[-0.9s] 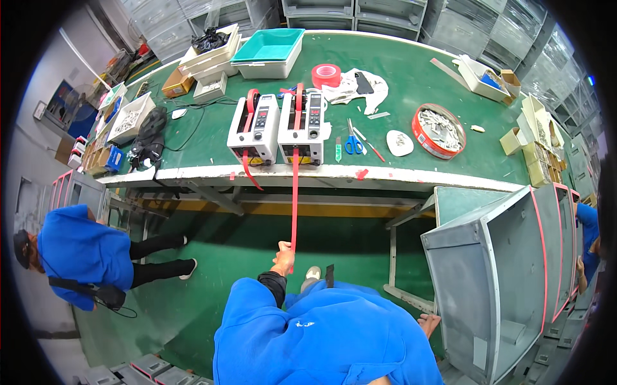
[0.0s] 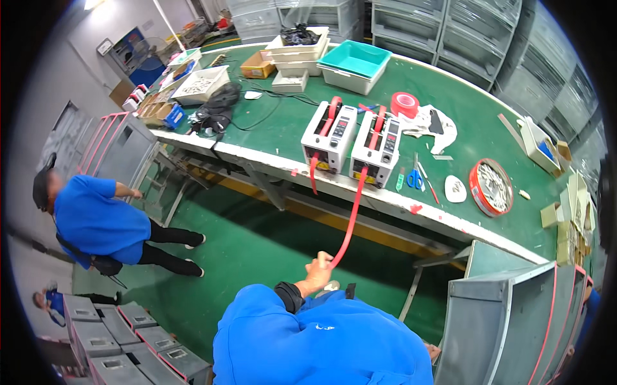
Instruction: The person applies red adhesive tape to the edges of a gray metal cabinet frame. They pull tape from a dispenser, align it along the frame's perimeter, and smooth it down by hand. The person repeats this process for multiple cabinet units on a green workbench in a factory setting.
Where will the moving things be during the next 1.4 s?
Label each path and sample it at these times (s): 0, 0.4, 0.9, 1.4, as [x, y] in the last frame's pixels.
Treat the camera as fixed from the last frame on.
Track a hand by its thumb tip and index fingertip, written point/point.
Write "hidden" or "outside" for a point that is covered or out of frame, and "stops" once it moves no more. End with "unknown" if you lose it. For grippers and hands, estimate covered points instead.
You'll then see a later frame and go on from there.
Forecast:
red adhesive tape strip: [353, 219] [393, 232] [541, 334] [521, 355]
left hand: [330, 265]/[328, 258] [406, 309]/[410, 309] [539, 302]/[556, 311] [531, 333]/[537, 335]
right hand: [432, 345]/[430, 345] [441, 320]/[447, 302] [537, 347]/[549, 348] [510, 375]/[521, 369]

